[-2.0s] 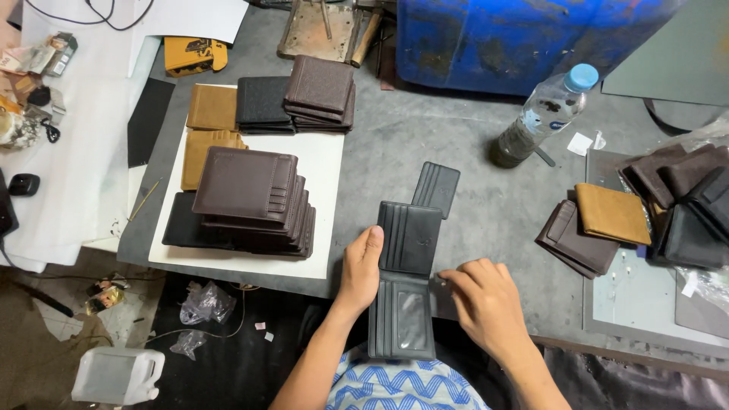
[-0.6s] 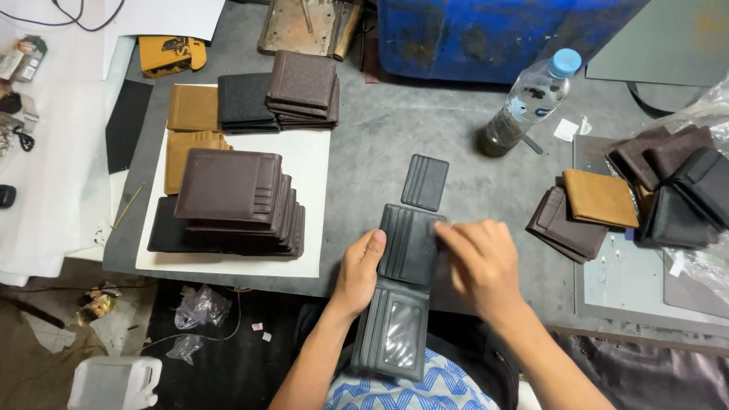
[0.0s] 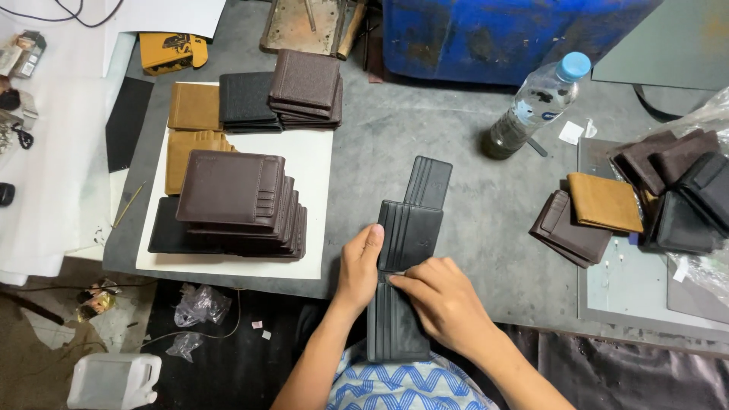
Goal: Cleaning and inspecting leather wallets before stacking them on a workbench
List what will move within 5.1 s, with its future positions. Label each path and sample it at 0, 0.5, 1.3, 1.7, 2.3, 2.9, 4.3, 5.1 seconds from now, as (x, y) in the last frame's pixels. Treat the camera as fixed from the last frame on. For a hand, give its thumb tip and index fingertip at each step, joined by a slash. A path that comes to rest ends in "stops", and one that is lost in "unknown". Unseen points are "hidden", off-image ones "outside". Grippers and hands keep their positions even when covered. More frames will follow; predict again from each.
black leather bifold wallet: (401, 273) (408, 264) (390, 247) (395, 234) (410, 237) (427, 273) (385, 244) (403, 244)
small brownish wiping cloth: (388, 277) (417, 264) (399, 306) hidden hidden (434, 232) hidden (403, 259)
left hand: (377, 228)/(370, 255) (369, 223)/(412, 230) (352, 235)/(393, 220) (369, 252)/(375, 210) (386, 256)/(401, 223) (404, 251)/(422, 220) (352, 220)/(391, 216) (377, 230)/(414, 222)
right hand: (406, 289)/(392, 278) (428, 268)/(417, 260) (407, 314)/(404, 306) (399, 276)/(395, 273) (413, 254)/(418, 270) (438, 223)/(444, 225) (654, 336)/(675, 279) (392, 328)/(385, 285)

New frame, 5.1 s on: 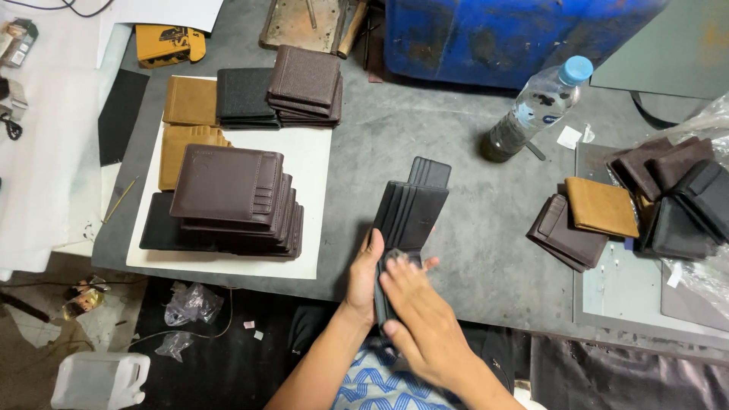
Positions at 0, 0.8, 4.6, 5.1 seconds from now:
left hand: (375, 230)/(412, 222) (380, 239)/(409, 232) (155, 341)/(176, 332) outside
right hand: (389, 329)/(382, 286) (398, 309)/(393, 273) unknown

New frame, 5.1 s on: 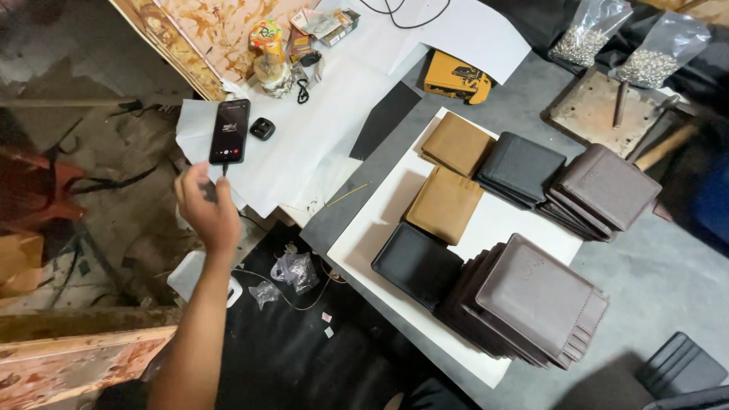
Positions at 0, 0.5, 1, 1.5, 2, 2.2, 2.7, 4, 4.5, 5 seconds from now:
black leather bifold wallet: hidden outside outside outside outside outside outside outside outside (618, 400)
left hand: (223, 181)/(211, 169) outside (615, 403)/outside (594, 385)/outside (589, 386)/outside outside outside (570, 402)/outside (573, 402)/outside (595, 393)/(630, 402)

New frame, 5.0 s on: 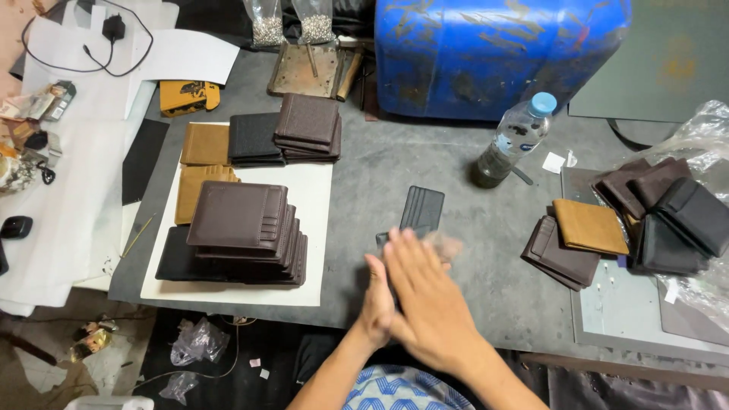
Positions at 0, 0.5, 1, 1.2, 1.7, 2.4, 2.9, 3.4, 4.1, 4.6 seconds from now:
black leather bifold wallet: (392, 253) (410, 277) (399, 276) (403, 284) (401, 246) (385, 247) (399, 255) (407, 265) (406, 273) (395, 259)
small brownish wiping cloth: (439, 245) (449, 251) (412, 257) (435, 245) (446, 268) (434, 278) (432, 274) (459, 311) (441, 264) (429, 265)
left hand: (365, 257)/(409, 249) (371, 256)/(431, 252) (362, 257)/(411, 238) (369, 259)/(408, 237) (390, 251)/(433, 250) (367, 238)/(415, 224) (369, 247)/(433, 234) (394, 254)/(405, 253) (415, 285)/(422, 287) (409, 291)/(417, 290)
right hand: (378, 321)/(391, 244) (392, 318)/(397, 251) (400, 303)/(409, 239) (382, 316)/(389, 249) (401, 320)/(406, 278) (398, 333)/(401, 297) (426, 306)/(431, 279) (462, 290)/(461, 271) (462, 275)/(449, 257) (418, 316)/(419, 273)

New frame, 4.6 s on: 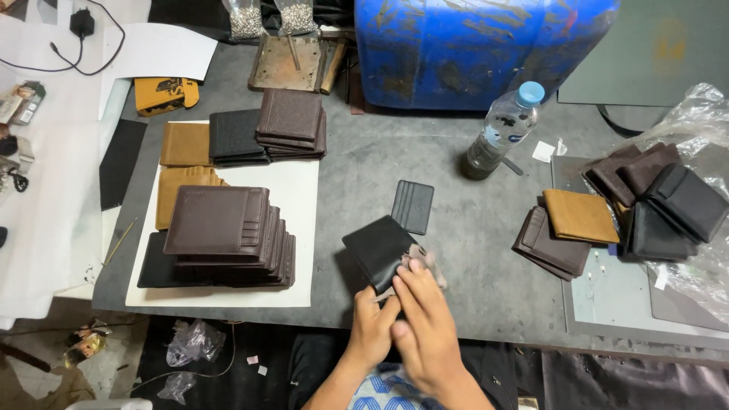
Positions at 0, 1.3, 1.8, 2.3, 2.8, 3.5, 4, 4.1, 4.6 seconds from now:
black leather bifold wallet: (385, 260) (386, 273) (374, 271) (382, 293) (390, 316) (379, 321) (391, 312) (401, 305) (371, 294)
small brownish wiping cloth: (419, 266) (427, 309) (405, 324) (471, 303) (429, 258) (414, 292) (404, 315) (374, 309) (456, 304)
left hand: (400, 292)/(408, 290) (356, 255)/(388, 268) (352, 256)/(404, 264) (350, 262)/(415, 298) (380, 276)/(419, 331) (374, 282)/(415, 328) (384, 276)/(420, 305) (385, 273)/(401, 304) (339, 258)/(412, 291)
right hand: (408, 319)/(409, 275) (415, 312)/(411, 292) (404, 339)/(389, 315) (486, 299)/(484, 274) (433, 270)/(430, 252) (420, 333)/(406, 294) (420, 308)/(414, 298) (396, 309)/(386, 302) (466, 308)/(452, 299)

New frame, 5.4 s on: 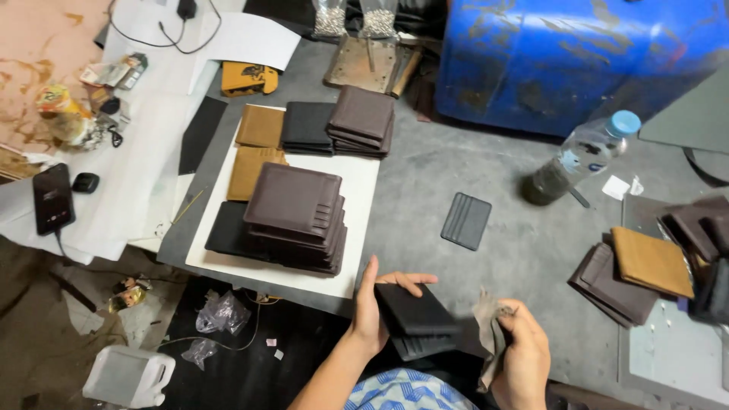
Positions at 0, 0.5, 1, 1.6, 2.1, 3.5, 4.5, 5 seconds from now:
black leather bifold wallet: (415, 319) (417, 314) (468, 315) (425, 297) (438, 310) (409, 250) stops
black card holder insert: (466, 221) (466, 221) (466, 221) (466, 221) (466, 221) (439, 287) (442, 295) (444, 297)
small brownish wiping cloth: (491, 336) (471, 363) (463, 371) (490, 330) (461, 260) (489, 319) (439, 290) (433, 298)
left hand: (377, 259)/(421, 301) (396, 292)/(417, 266) (404, 285)/(429, 262) (417, 281)/(412, 268) (428, 282)/(446, 270) (414, 262)/(450, 248) (399, 273)/(461, 265) (402, 276)/(459, 269)
right hand: (503, 321)/(489, 318) (485, 325)/(451, 330) (450, 351)/(453, 341) (532, 304)/(524, 293) (486, 264)/(482, 243) (514, 305)/(513, 288) (446, 342)/(436, 298) (428, 357)/(426, 309)

